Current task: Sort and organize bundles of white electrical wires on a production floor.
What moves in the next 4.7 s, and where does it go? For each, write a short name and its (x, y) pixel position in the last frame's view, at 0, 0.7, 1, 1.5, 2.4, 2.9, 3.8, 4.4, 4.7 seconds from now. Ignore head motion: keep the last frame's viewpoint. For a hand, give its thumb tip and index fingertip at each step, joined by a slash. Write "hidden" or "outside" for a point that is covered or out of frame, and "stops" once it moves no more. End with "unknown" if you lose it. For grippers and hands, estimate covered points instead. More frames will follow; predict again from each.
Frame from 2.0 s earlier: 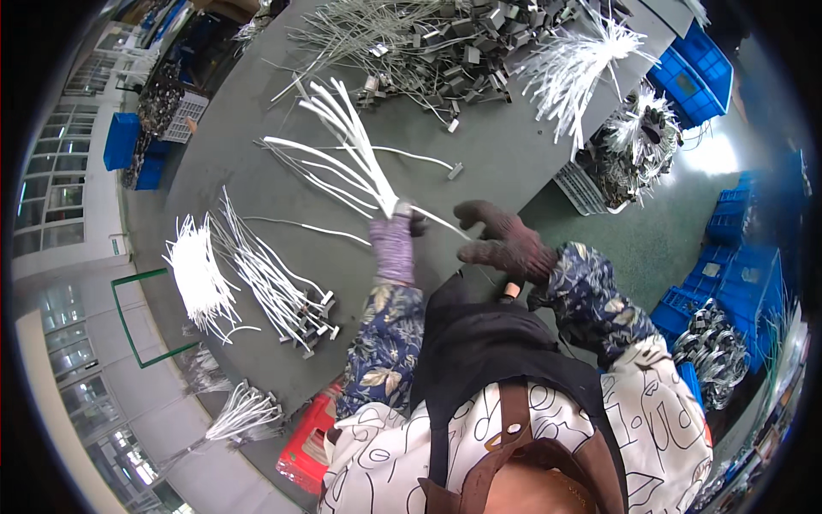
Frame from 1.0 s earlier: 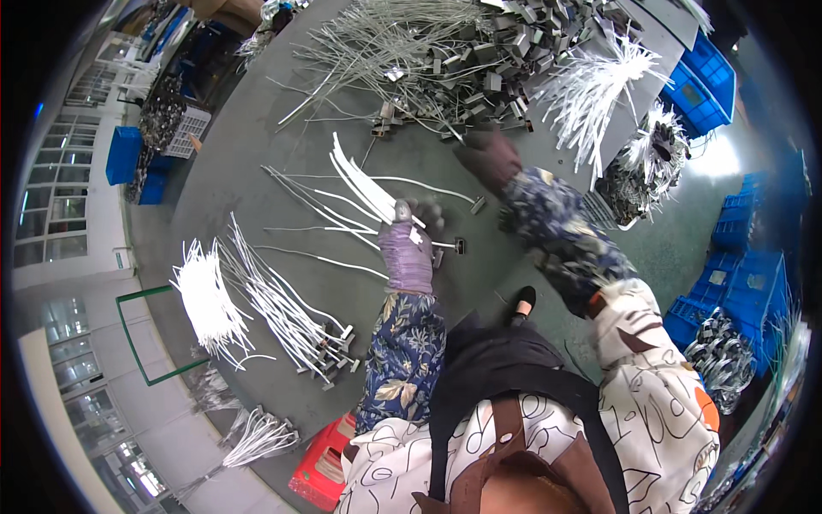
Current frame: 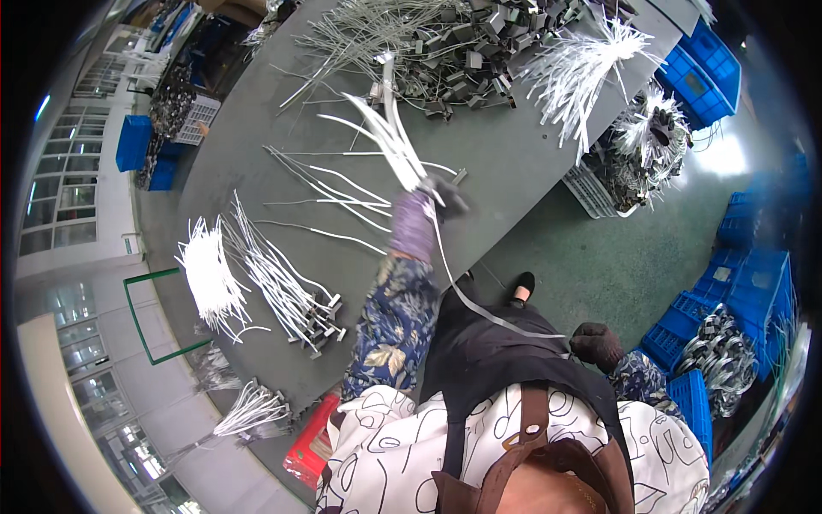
bunch of white sleeves: (390, 141) (352, 147) (368, 148) (327, 195) (301, 191) (366, 163) (432, 144) (378, 127) (321, 154)
wire with metal connector: (452, 283) (457, 274) (450, 260) (415, 292) (386, 234) (380, 203) hidden hidden hidden
wire with metal connector: hidden hidden hidden hidden hidden hidden (509, 223) (500, 236) (472, 236)
left hand: (426, 175)/(435, 178) (391, 166)/(396, 171) (412, 182)/(420, 184) (378, 225)/(396, 222) (363, 216)/(388, 218) (388, 206)/(396, 211) (463, 177)/(478, 182) (443, 160)/(456, 168) (395, 178)/(408, 179)
right hand: (577, 339)/(578, 345) (593, 327)/(594, 333) (588, 329)/(590, 335) (552, 292)/(553, 296) (490, 286)/(493, 292) (427, 234)/(427, 214) (559, 308)/(562, 307) (593, 321)/(594, 326) (577, 301)/(579, 307)

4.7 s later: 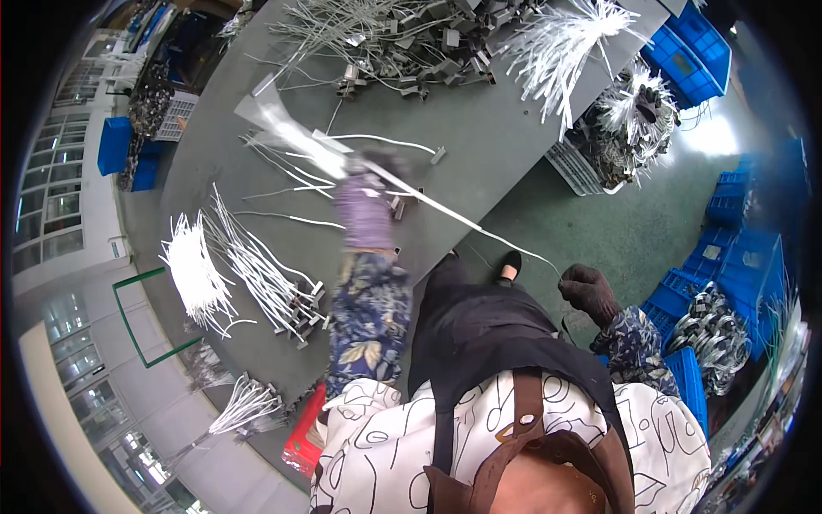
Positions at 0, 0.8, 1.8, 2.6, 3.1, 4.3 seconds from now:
bunch of white sleeves: (302, 141) (352, 152) (314, 143) (318, 140) (364, 143) (302, 157)
wire with metal connector: hidden (463, 105) (496, 230) (368, 173) hidden hidden
wire with metal connector: hidden hidden hidden hidden (437, 165) (398, 192)
left hand: (377, 162)/(389, 163) (398, 156)/(414, 160) (377, 141)/(395, 140) (365, 174)/(373, 183) (387, 155)/(403, 152) (373, 173)/(385, 181)
right hand: (565, 281)/(567, 287) (485, 143)/(494, 144) (591, 320)/(591, 322) (436, 192)/(443, 153) (486, 183)/(488, 178) (486, 234)/(490, 217)

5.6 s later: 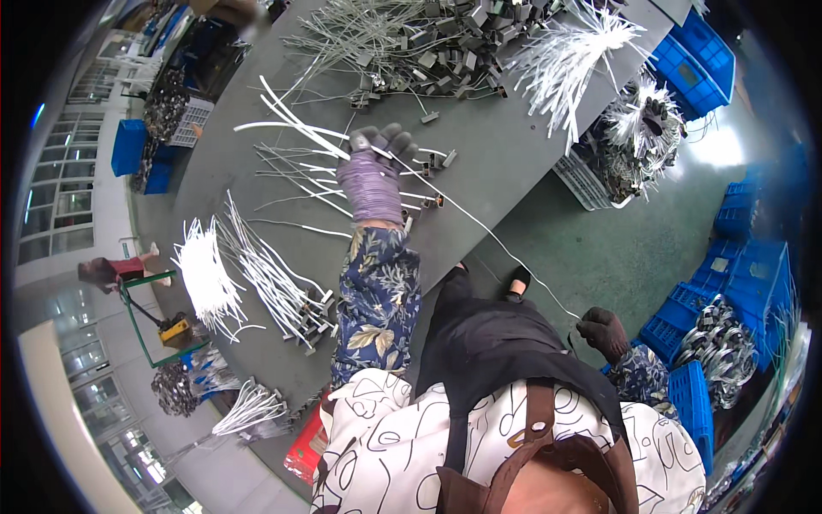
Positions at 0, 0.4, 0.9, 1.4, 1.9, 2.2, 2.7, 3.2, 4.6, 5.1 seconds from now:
bunch of white sleeves: (308, 130) (497, 160) (373, 143) (374, 123) (292, 137) (276, 156) (300, 172) (330, 176) (410, 150) (316, 158)
wire with metal connector: (488, 231) (489, 199) (367, 149) hidden hidden hidden hidden hidden hidden hidden
wire with metal connector: hidden hidden hidden (424, 118) (457, 232) (451, 240) (420, 229) (358, 192) hidden hidden
wire with metal connector: hidden hidden hidden hidden hidden hidden hidden hidden (497, 255) (473, 248)
left hand: (359, 134)/(374, 133) (492, 201)/(495, 206) (383, 185)/(388, 194) (408, 152)/(422, 155) (347, 147)/(363, 147) (311, 154)/(324, 151) (339, 179)/(356, 180) (355, 194)/(361, 198) (445, 186)/(451, 186) (355, 172)/(365, 171)
right hand: (582, 326)/(585, 332) (574, 310)/(576, 314) (438, 203)/(435, 172) (465, 158)/(463, 153) (582, 313)/(583, 317) (584, 314)/(587, 318) (553, 281)/(555, 287) (421, 228)/(422, 195) (585, 324)/(588, 332) (590, 320)/(593, 329)

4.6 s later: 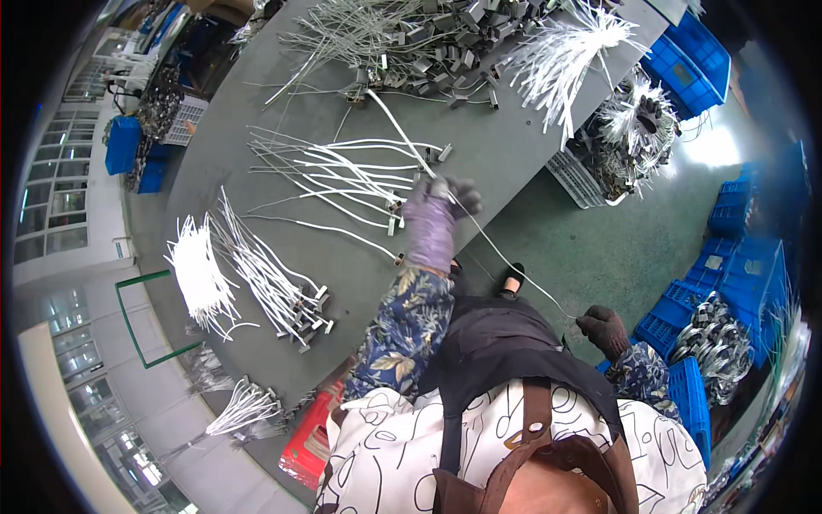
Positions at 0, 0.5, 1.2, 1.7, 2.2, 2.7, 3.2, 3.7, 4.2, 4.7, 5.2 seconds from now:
bunch of white sleeves: (407, 141) (312, 148) hidden hidden hidden hidden hidden hidden hidden hidden hidden
thick bunch of white sleeves: hidden hidden hidden hidden (225, 258) (233, 250) (238, 252) (208, 306) (233, 314) (199, 300) (424, 193)
wire with metal connector: (495, 248) (471, 241) (363, 165) hidden hidden hidden hidden hidden hidden hidden hidden
wire with metal connector: hidden hidden hidden hidden hidden hidden hidden hidden hidden (499, 112) (477, 125)
left hand: (442, 178)/(449, 178) (352, 164)/(362, 163) (388, 173)/(392, 175) (247, 257)/(243, 257) (246, 265)/(232, 278) (249, 269)/(243, 276) (255, 273)/(246, 276) (211, 306)/(220, 302) (258, 287)/(256, 289) (214, 288)/(223, 281) (474, 168)/(479, 162)
right hand: (582, 319)/(586, 327) (588, 315)/(591, 324) (463, 208)/(462, 198) (505, 110)/(509, 112) (551, 124)/(556, 123) (550, 123)/(555, 123) (544, 121)/(549, 120) (546, 122)/(552, 122) (546, 122)/(552, 121) (521, 129)/(526, 128) (512, 154)/(505, 163)

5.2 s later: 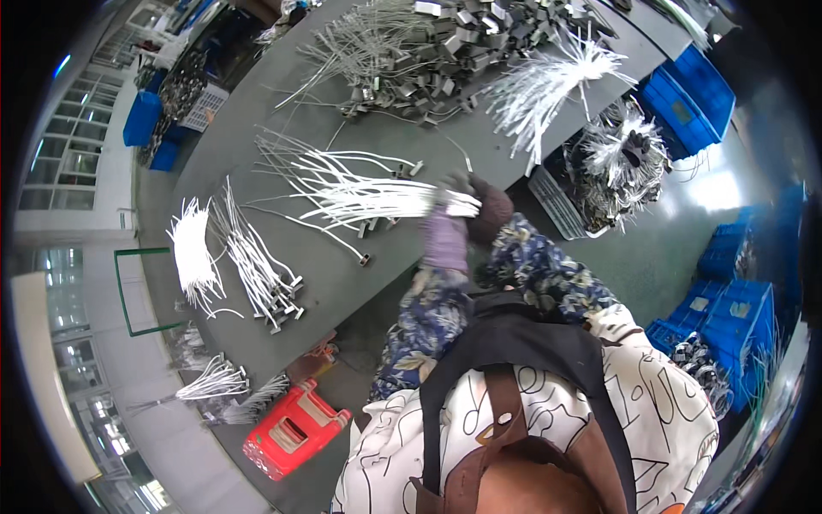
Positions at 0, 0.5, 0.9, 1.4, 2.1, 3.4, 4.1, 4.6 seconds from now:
thick bunch of white sleeves: (392, 199) (397, 167) (375, 162) (312, 154) (333, 153) (446, 176) (341, 153) (336, 155)
wire with metal connector: (456, 146) (482, 167) (502, 244) (469, 233) (442, 212) hidden hidden hidden
wire with metal connector: hidden hidden hidden hidden hidden (517, 234) (492, 230) (456, 209)
left hand: (438, 183)/(445, 179) (449, 178)/(455, 178) (426, 175)/(433, 175) (362, 145)/(371, 147) (408, 177)/(416, 182) (481, 194)/(488, 197) (388, 150)/(398, 152) (389, 175)/(401, 174)
right hand: (484, 176)/(477, 184) (508, 211)/(506, 212) (587, 327)/(589, 332) (574, 314)/(576, 319) (550, 279)/(551, 286) (572, 315)/(576, 320) (585, 327)/(590, 334) (561, 287)/(565, 294)

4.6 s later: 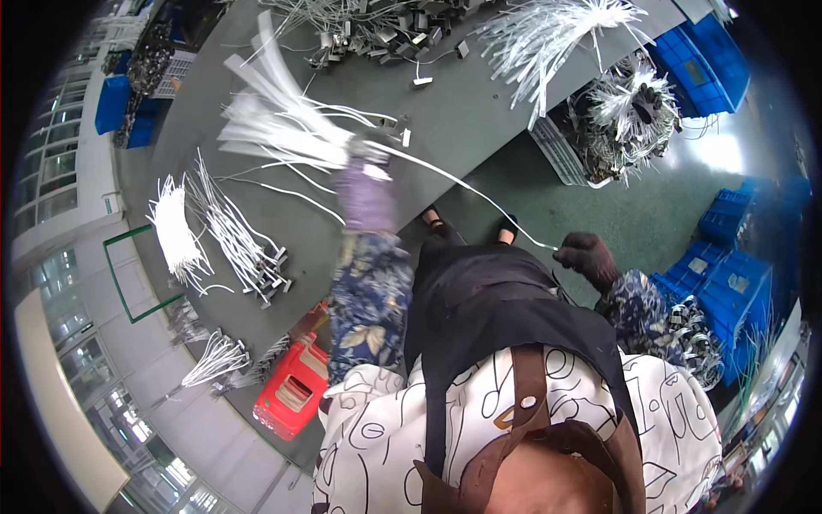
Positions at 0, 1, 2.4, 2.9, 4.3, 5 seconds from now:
thick bunch of white sleeves: (302, 128) (410, 134) (277, 133) (277, 121) (317, 104) (297, 116)
wire with metal connector: hidden (454, 144) (408, 170) hidden hidden hidden
wire with metal connector: hidden hidden hidden (429, 77) (464, 188) (332, 145)
left hand: (364, 142)/(378, 139) (442, 148)/(459, 148) (352, 137)/(354, 137) (317, 151)/(335, 152) (380, 113)/(391, 113) (336, 146)/(339, 152)
right hand: (560, 254)/(565, 260) (499, 220)/(491, 216) (520, 221)/(517, 210) (455, 96)/(472, 79) (571, 284)/(572, 296) (406, 161)/(410, 143)

